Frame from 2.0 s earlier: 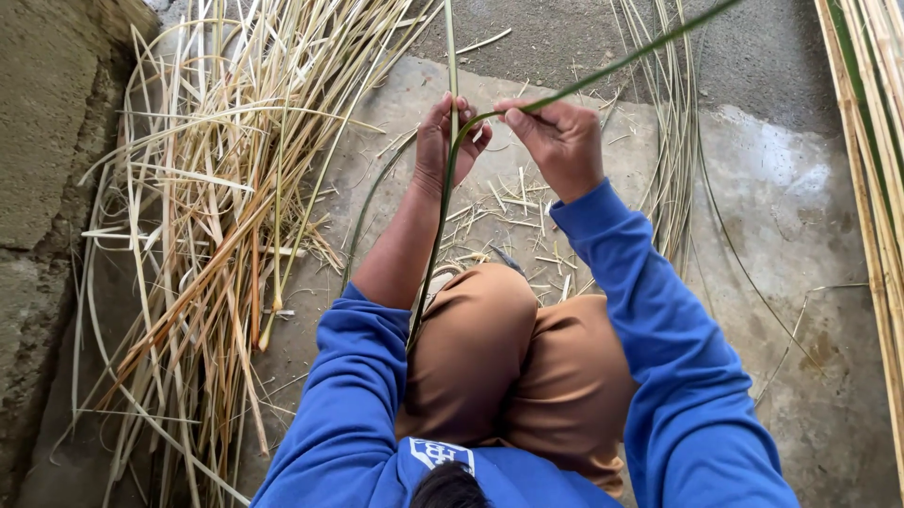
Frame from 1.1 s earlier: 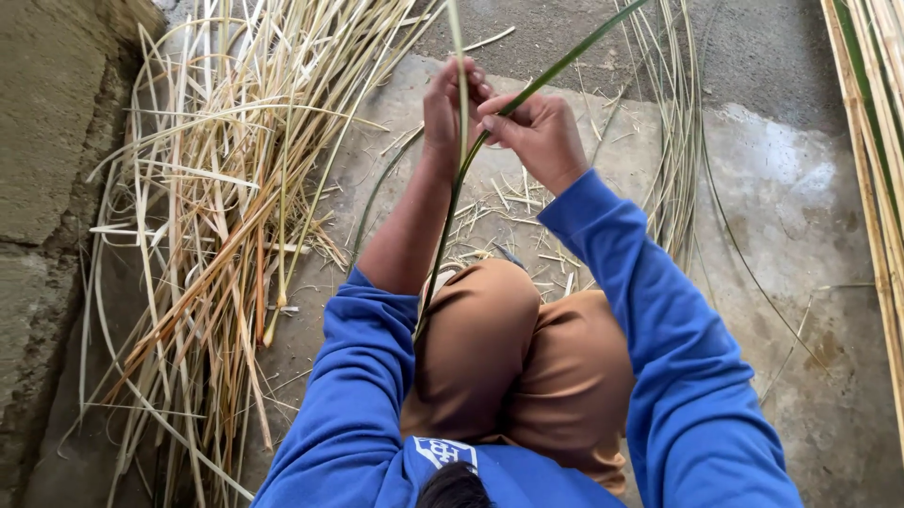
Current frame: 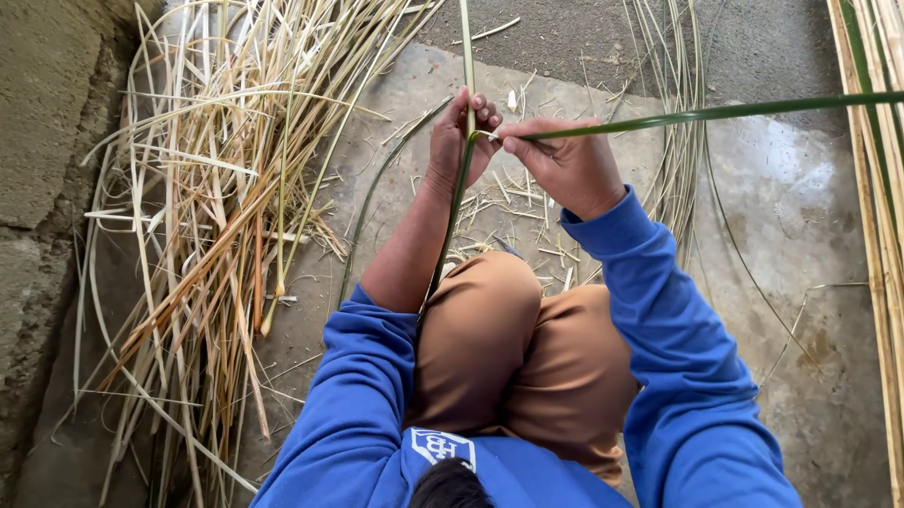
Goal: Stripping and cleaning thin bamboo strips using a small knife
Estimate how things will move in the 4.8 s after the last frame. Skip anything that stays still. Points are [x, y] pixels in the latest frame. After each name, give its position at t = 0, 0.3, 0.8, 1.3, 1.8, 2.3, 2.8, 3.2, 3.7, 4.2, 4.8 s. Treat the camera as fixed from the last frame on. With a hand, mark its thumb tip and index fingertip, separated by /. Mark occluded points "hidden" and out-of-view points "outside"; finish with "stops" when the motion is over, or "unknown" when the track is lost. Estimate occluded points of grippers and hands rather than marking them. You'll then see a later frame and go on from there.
green outer bamboo strip: [558, 134] [564, 161] [562, 172] [492, 111] [512, 142] [497, 124] [530, 114] [542, 140] [532, 181] [536, 205] [507, 214]
pale inner bamboo strip: [468, 59] [464, 62] [452, 62] [436, 72] [413, 93] [414, 88] [457, 90] [439, 100] [416, 102] [411, 112] [389, 123]
left hand: [462, 88]/[474, 108] [458, 87]/[469, 107] [449, 88]/[460, 108] [443, 99]/[453, 113] [417, 115]/[430, 123] [419, 106]/[434, 117] [453, 133]/[467, 146] [444, 136]/[458, 148] [417, 130]/[441, 151] [411, 136]/[434, 153] [391, 146]/[416, 158]
right hand: [506, 145]/[503, 134] [504, 169]/[495, 159] [511, 184]/[503, 174] [478, 139]/[476, 126] [478, 168]/[475, 160] [466, 162]/[469, 144] [490, 135]/[493, 126] [501, 157]/[499, 148] [488, 216]/[485, 211] [487, 233]/[484, 235] [469, 262]/[464, 263]

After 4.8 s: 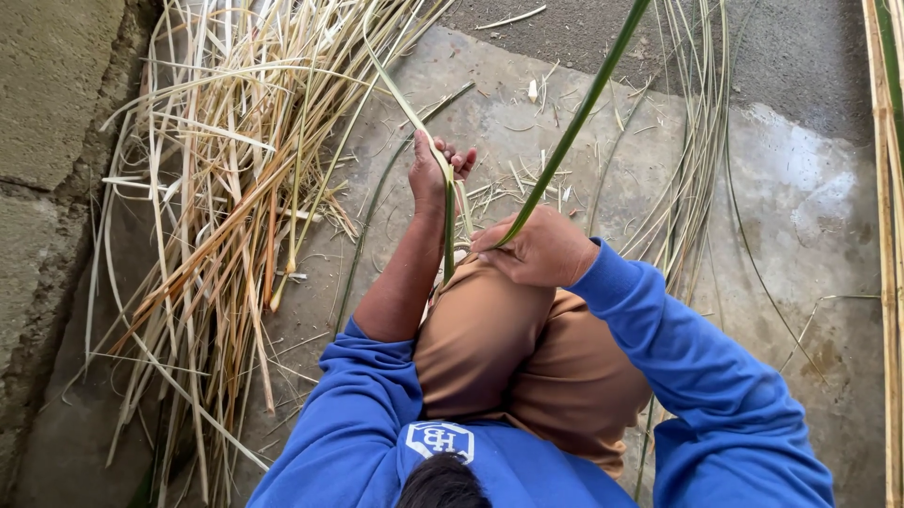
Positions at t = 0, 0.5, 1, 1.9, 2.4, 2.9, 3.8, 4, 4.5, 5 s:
green outer bamboo strip: [528, 209] [533, 219] [575, 178] [603, 284] [649, 375] [811, 148] [691, 182] [683, 142] stops
pale inner bamboo strip: [410, 110] [411, 109] [435, 108] [398, 153] [387, 187] [351, 160] [329, 190] stops
thin olive-green bamboo strip: hidden hidden hidden hidden hidden [396, 298] [396, 298] [396, 298] [396, 298] [422, 228]
left hand: [411, 133]/[436, 147] [412, 135]/[433, 149] [446, 120]/[448, 162] [422, 158]/[418, 181] [401, 187]/[408, 205] [364, 191]/[365, 206] [355, 277]/[348, 267] [396, 298]/[385, 287] [400, 295]/[395, 292] [433, 189]/[436, 176]
right hand: [487, 255]/[482, 256] [488, 267]/[483, 268] [514, 202]/[509, 200] [522, 296]/[521, 299] [583, 354]/[573, 347] [821, 96]/[821, 98] [646, 264]/[650, 262] [584, 271]/[587, 267] [542, 266]/[550, 254] [525, 261]/[535, 248]

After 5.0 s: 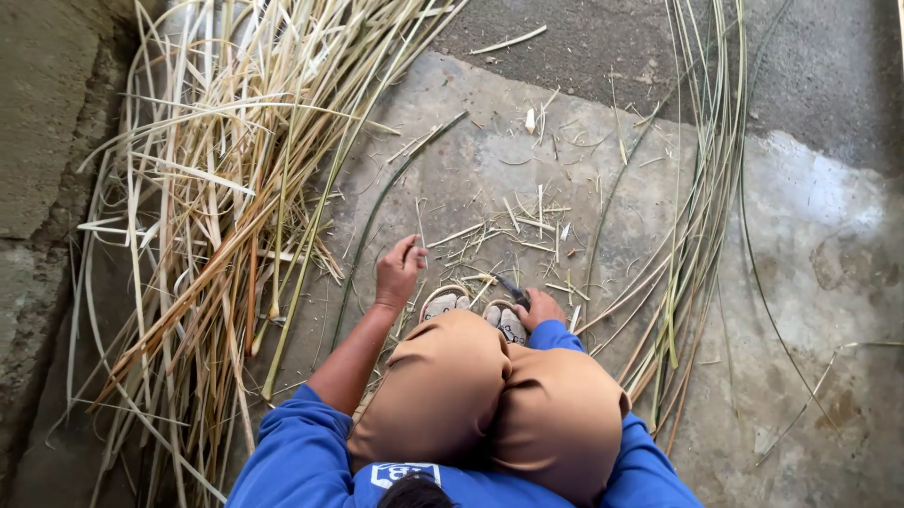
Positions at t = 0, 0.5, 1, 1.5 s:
small dark-handled knife: [518, 295] [535, 250] [510, 242] [517, 268]
thin olive-green bamboo strip: [403, 289] [430, 267] [440, 286] [452, 267]
left hand: [415, 249]/[418, 235] [432, 255]/[444, 241] [445, 279]/[455, 268] [462, 252]/[473, 251]
right hand: [517, 307]/[528, 293] [537, 233]/[527, 248] [488, 217]/[472, 204] [486, 249]/[472, 239]

